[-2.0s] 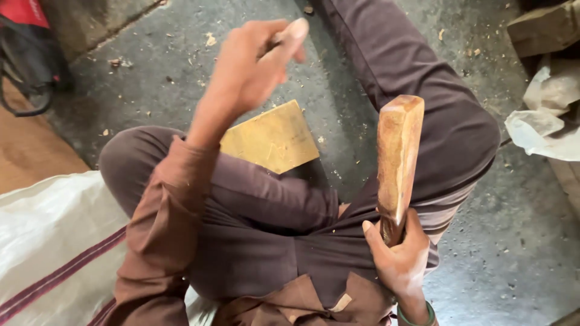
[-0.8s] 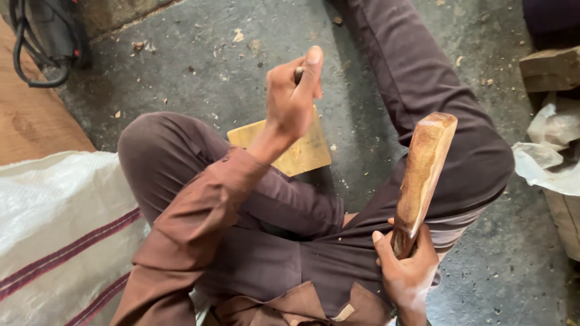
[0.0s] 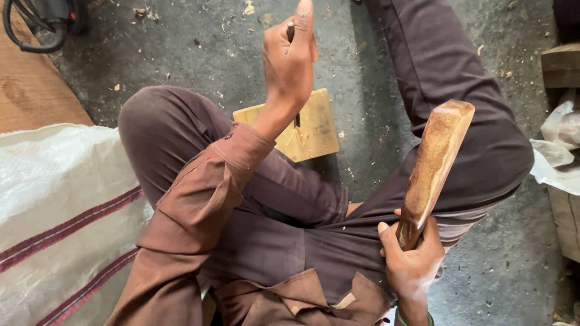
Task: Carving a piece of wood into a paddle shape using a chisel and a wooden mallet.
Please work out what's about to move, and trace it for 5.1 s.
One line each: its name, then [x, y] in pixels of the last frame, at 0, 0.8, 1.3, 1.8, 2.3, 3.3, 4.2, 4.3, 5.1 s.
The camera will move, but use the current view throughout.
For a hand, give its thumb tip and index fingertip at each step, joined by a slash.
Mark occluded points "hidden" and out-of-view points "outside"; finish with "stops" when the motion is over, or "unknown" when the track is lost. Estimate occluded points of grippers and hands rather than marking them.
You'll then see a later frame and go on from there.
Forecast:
wooden paddle-shaped mallet: [432, 174] [455, 132] [462, 57] [461, 2] outside [456, 3] outside outside [367, 31]
left hand: [303, 7]/[305, 55] [320, 7]/[320, 55] [319, 9]/[314, 56] [321, 13]/[312, 59] [327, 18]/[314, 61] [323, 19]/[315, 64] [326, 24]/[316, 67] [319, 18]/[309, 61] [320, 36]/[314, 63]
right hand: [384, 224]/[400, 213] [405, 205]/[420, 189] [409, 131]/[436, 102] [432, 56]/[455, 43] [447, 88]/[462, 70] [440, 82]/[456, 74] [424, 68]/[442, 58] [421, 71]/[437, 62] [420, 99]/[438, 77]

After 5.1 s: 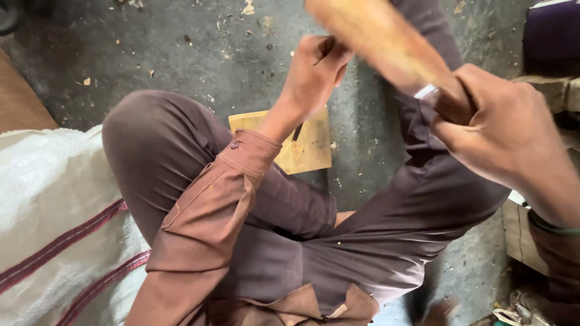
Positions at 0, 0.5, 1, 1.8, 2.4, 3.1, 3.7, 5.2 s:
wooden paddle-shaped mallet: [394, 50] [383, 58] [474, 43] [400, 58] [553, 97] outside [574, 108] [578, 129]
thin dark metal chisel: [312, 94] [314, 97] [314, 90] [317, 93] [319, 79] [336, 76] [351, 42] [327, 81]
left hand: [348, 46]/[336, 71] [362, 70]/[336, 82] [353, 64]/[324, 72] [359, 68]/[330, 75] [360, 53]/[325, 59] [378, 43]/[338, 70] [389, 27]/[348, 63] [380, 40]/[336, 62]
right hand: [436, 121]/[456, 105] [433, 118]/[445, 102] [443, 111]/[465, 107] [431, 133]/[451, 128] [473, 163]/[485, 160] [492, 156]/[498, 158] [502, 139]/[510, 141] [502, 154]/[513, 144]

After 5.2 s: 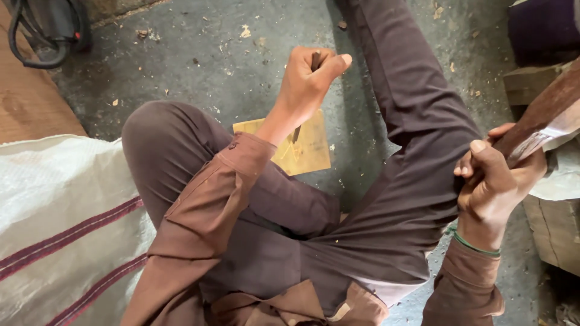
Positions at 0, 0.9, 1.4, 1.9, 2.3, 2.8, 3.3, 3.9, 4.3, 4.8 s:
wooden paddle-shaped mallet: [548, 116] [497, 111] [449, 81] [485, 102] [472, 115] [330, 111] [308, 129] [298, 129] [300, 119] [286, 117]
thin dark metal chisel: [305, 98] [262, 125] [265, 118] [308, 114] [301, 121] [287, 134] [294, 142] [296, 147] [296, 141] [290, 140]
left hand: [346, 58]/[312, 81] [262, 87]/[248, 114] [276, 91]/[257, 112] [336, 104]/[308, 112] [327, 106]/[300, 113] [297, 113]/[283, 128] [302, 118]/[290, 102] [301, 122]/[294, 109] [293, 112]/[294, 99] [284, 112]/[279, 99]
right hand: [480, 148]/[492, 138] [409, 177]/[427, 149] [381, 175]/[399, 183] [412, 192]/[427, 173] [406, 198]/[423, 179] [375, 175]/[399, 133] [369, 172]/[350, 134] [369, 174]/[350, 138] [366, 165]/[345, 133] [361, 165]/[351, 137]

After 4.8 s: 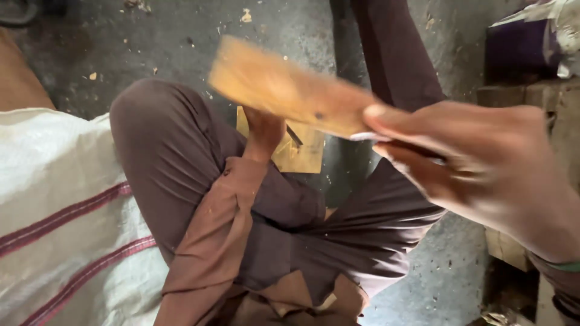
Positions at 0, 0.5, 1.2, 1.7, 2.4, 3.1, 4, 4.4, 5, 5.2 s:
wooden paddle-shaped mallet: [315, 100] [293, 78] [285, 66] [284, 67] [287, 55] [283, 81] [272, 59] [354, 91] [291, 75] [288, 76]
thin dark metal chisel: [285, 127] [277, 123] [273, 122] [269, 118] [264, 118] [273, 125] [275, 117] [276, 127] [269, 115] [272, 114]
left hand: [280, 97]/[278, 83] [275, 107]/[261, 112] [274, 86]/[267, 102] [254, 90]/[266, 116] [267, 104]/[261, 105] [270, 103]/[257, 99] [274, 105]/[268, 106] [275, 109]/[270, 106] [268, 104]/[260, 100] [268, 100]/[258, 98]
right hand: [388, 154]/[382, 126] [378, 129]/[372, 106] [358, 137]/[363, 82] [344, 90]/[339, 57] [355, 96]/[353, 53] [342, 111]/[328, 81] [348, 104]/[341, 72] [343, 152]/[349, 132] [312, 132]/[331, 113] [314, 131]/[328, 110]

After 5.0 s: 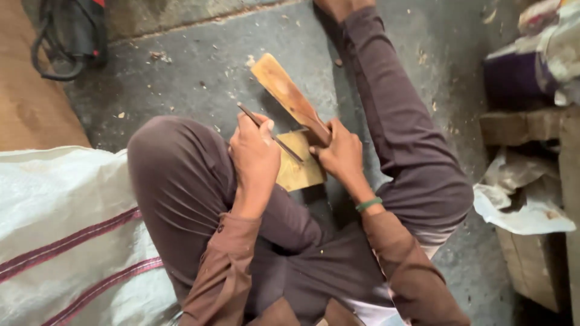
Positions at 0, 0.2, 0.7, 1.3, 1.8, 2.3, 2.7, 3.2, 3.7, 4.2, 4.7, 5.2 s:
wooden paddle-shaped mallet: [292, 100] [289, 100] [266, 73] [257, 90] [261, 76] [365, 102] [359, 92] [316, 81] [283, 68] [264, 66] [270, 85] [261, 80]
left hand: [269, 123]/[262, 121] [269, 120]/[261, 119] [262, 124]/[254, 121] [264, 125]/[254, 124] [263, 124]/[255, 121] [268, 121]/[257, 121] [264, 126]/[256, 124] [261, 128]/[255, 126] [268, 131]/[262, 131] stops
right hand: [312, 149]/[329, 132] [313, 148]/[326, 129] [322, 125]/[321, 77] [320, 128]/[298, 98] [318, 121]/[304, 82] [406, 163]/[418, 122] [400, 152]/[413, 113] [365, 122]/[368, 82] [343, 113]/[344, 69] [331, 103]/[326, 58] [316, 105]/[306, 75] [329, 105]/[317, 70]

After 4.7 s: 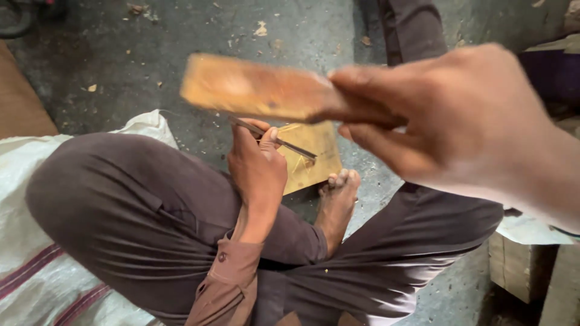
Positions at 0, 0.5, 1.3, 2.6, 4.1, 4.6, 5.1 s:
wooden paddle-shaped mallet: [290, 95] [278, 90] [285, 84] [315, 109] [315, 83] [281, 49] [310, 95]
thin dark metal chisel: [274, 139] [273, 140] [282, 140] [283, 139] [285, 135] [286, 130] [287, 135]
left hand: [275, 128]/[263, 127] [277, 129]/[267, 131] [283, 133]/[274, 130] [280, 127]/[270, 124] [285, 123]/[275, 119] [285, 125]/[275, 120] [282, 121]/[269, 114]
right hand: [352, 134]/[341, 86] [372, 142]/[359, 84] [373, 143]/[363, 74] [368, 148]/[359, 104] [390, 121]/[380, 90] [378, 114]/[370, 97] [366, 124]/[366, 111]

